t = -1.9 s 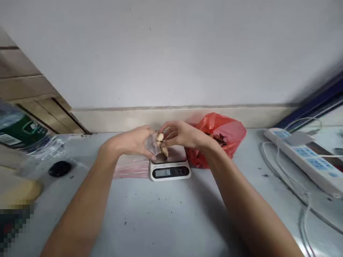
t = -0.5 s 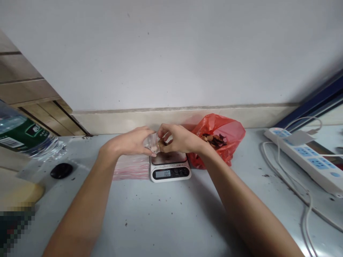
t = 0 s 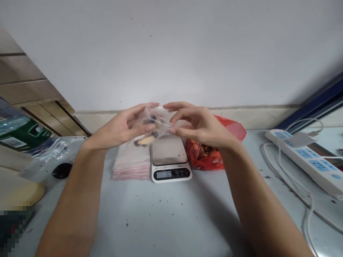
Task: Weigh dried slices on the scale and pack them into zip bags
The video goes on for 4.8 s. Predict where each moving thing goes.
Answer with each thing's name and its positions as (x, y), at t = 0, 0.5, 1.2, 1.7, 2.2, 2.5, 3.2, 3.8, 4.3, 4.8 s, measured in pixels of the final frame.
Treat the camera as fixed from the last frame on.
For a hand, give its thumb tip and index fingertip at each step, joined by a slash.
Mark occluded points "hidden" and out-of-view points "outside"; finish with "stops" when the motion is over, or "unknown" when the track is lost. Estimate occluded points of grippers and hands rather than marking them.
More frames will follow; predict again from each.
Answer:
clear zip bag: (152, 128) (172, 132) (172, 146) (159, 129) (205, 145) (276, 113) (265, 144) (259, 164) stops
portion of dried slices: (147, 137) (170, 143) (164, 154) (154, 141) (195, 152) (256, 107) hidden hidden hidden hidden
portion of dried slices: hidden hidden hidden hidden hidden hidden hidden (211, 142) (228, 125) (176, 140)
left hand: (160, 127)/(161, 107) (168, 117)/(162, 123) (172, 124)/(170, 134) (139, 102)/(138, 112) (208, 116)/(210, 117) (209, 150)/(207, 152) (211, 175)/(209, 169) (207, 173)/(208, 166) (198, 154)/(201, 147) (155, 149)/(156, 137)
right hand: (170, 131)/(173, 132) (173, 122)/(188, 116) (163, 131)/(178, 135) (201, 122)/(207, 126) (199, 138)/(195, 140) (284, 128)/(265, 113) (202, 152)/(200, 140) (216, 149)/(207, 145) (222, 131)/(217, 134) (169, 136)/(166, 138)

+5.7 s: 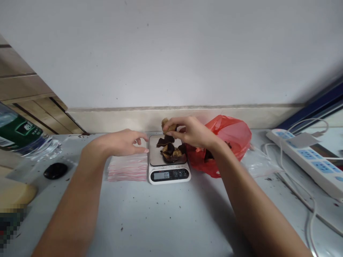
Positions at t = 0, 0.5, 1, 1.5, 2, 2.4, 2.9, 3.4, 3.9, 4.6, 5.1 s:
clear zip bag: hidden hidden (129, 148) (132, 146) (131, 143) (145, 137) (156, 135) (140, 144) (148, 146) (147, 144) (154, 147)
portion of dried slices: (171, 151) (171, 151) (171, 151) (171, 151) (171, 151) (171, 151) (171, 151) (168, 145) (171, 140) (156, 131) (151, 165)
few dried slices: (166, 125) (201, 127) hidden hidden hidden hidden hidden hidden hidden hidden hidden
dark dried slice: hidden (182, 149) (182, 149) (181, 145) (220, 131) hidden hidden hidden hidden hidden hidden
left hand: (148, 151)/(147, 144) (128, 162)/(133, 159) (128, 141)/(132, 139) (135, 142)/(138, 140) (136, 137)/(140, 132) (150, 125)/(143, 118) (163, 148)/(166, 110) (142, 154)/(147, 132) (152, 157)/(157, 142) (165, 150)/(166, 128) (158, 127)/(165, 126)
right hand: (169, 133)/(166, 135) (202, 136)/(191, 125) (219, 139)/(207, 139) (188, 146)/(179, 144) (215, 123)/(206, 123) (154, 132)/(153, 141) (151, 126)/(160, 130) (172, 155)/(163, 148) (174, 143)/(170, 145) (153, 131)/(153, 122) (165, 136)/(185, 137)

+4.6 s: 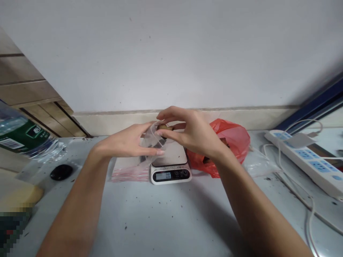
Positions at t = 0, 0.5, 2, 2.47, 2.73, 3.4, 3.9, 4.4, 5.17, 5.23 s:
clear zip bag: (150, 145) (157, 148) (175, 136) (237, 138) (306, 117) hidden hidden hidden (259, 156) (259, 156)
portion of dried slices: (159, 133) (156, 162) (173, 144) (252, 126) (293, 117) hidden hidden hidden (258, 154) (258, 154)
portion of dried slices: hidden hidden hidden hidden hidden hidden (212, 147) (213, 145) (212, 137) (199, 139)
left hand: (167, 151)/(167, 130) (161, 128)/(167, 128) (164, 116)/(163, 126) (225, 143)/(236, 146) (211, 156)/(214, 155) (202, 154)/(205, 154) (194, 149)/(198, 151) (196, 152)/(197, 155) (167, 147)/(168, 140) (160, 148)/(161, 140)
right hand: (156, 133)/(156, 125) (167, 137)/(186, 138) (194, 122)/(212, 130) (235, 132)/(223, 136) (306, 128)/(287, 115) (208, 156)/(208, 147) (210, 160)/(210, 153) (221, 148)/(215, 149) (220, 145)/(197, 141) (209, 147)/(186, 142)

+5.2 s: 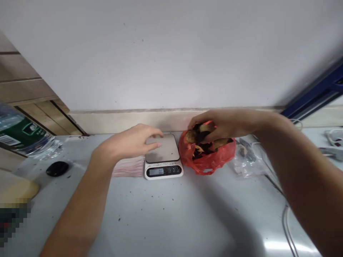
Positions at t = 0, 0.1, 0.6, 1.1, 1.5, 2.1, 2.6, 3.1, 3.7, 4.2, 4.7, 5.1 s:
clear zip bag: hidden hidden hidden hidden hidden hidden hidden (130, 142) (150, 135) (135, 142) (142, 145) (142, 139)
portion of dried slices: (197, 134) (186, 136) (172, 143) (161, 149) (161, 149) (161, 149) (161, 149) (161, 149) (161, 149) (162, 147) (166, 144) (155, 131)
few dried slices: hidden hidden hidden (175, 153) (175, 151) (177, 139) (196, 129) hidden hidden hidden hidden hidden
left hand: (159, 144)/(161, 138) (153, 145)/(155, 139) (143, 151)/(145, 143) (141, 150)/(145, 140) (141, 151)/(144, 144) (140, 151)/(142, 144) (127, 158)/(135, 156) (137, 135)/(139, 128) (164, 152)/(164, 107) (142, 154)/(142, 135) (148, 162)/(148, 143) (161, 152)/(158, 136)
right hand: (207, 142)/(188, 139) (198, 144)/(178, 139) unknown

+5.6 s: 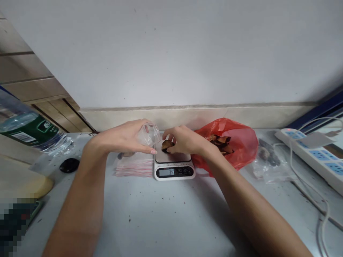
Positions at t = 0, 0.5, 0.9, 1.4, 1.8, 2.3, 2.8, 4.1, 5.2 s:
clear zip bag: (144, 141) (150, 136) (165, 135) (169, 141) (173, 144) (174, 138) (213, 136) (279, 161) (279, 161)
portion of dried slices: (128, 153) (142, 151) (164, 150) (169, 152) (172, 153) (172, 146) (198, 146) (268, 144) (268, 144)
portion of dried slices: hidden hidden hidden hidden hidden hidden hidden (208, 142) (228, 126)
left hand: (157, 152)/(155, 132) (164, 140)/(166, 118) (160, 114)/(159, 118) (167, 118)/(168, 128) (169, 121)/(166, 133) (162, 115)/(158, 125) (226, 113)/(217, 112) (203, 142)/(204, 142) (199, 152)/(197, 158)
right hand: (170, 149)/(162, 143) (172, 135)/(171, 136) (167, 117)/(183, 121) (171, 126)/(176, 125) (173, 128)/(186, 133) (190, 119)/(208, 125) (212, 129)/(208, 137) (206, 146)/(203, 144) (215, 133)/(210, 126)

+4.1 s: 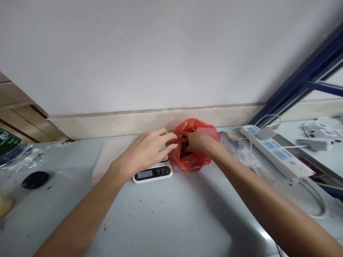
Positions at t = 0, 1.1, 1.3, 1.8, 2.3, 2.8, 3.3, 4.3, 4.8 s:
portion of dried slices: (184, 143) (196, 127) (199, 130) (149, 147) (148, 152) stops
left hand: (174, 143)/(177, 143) (171, 152)/(172, 158) (163, 148)/(163, 153) (126, 151)/(129, 145) (131, 154)/(132, 152) (149, 162)/(137, 162) (140, 151)/(131, 155) (115, 168)/(119, 158) (106, 166)/(118, 162)
right hand: (182, 146)/(181, 144) (186, 134)/(183, 128) (193, 144)/(192, 141) (149, 150)/(139, 146) (140, 148)/(142, 150) (159, 142)/(151, 145) (163, 136)/(158, 138) (190, 139)/(182, 142) (160, 136)/(157, 137)

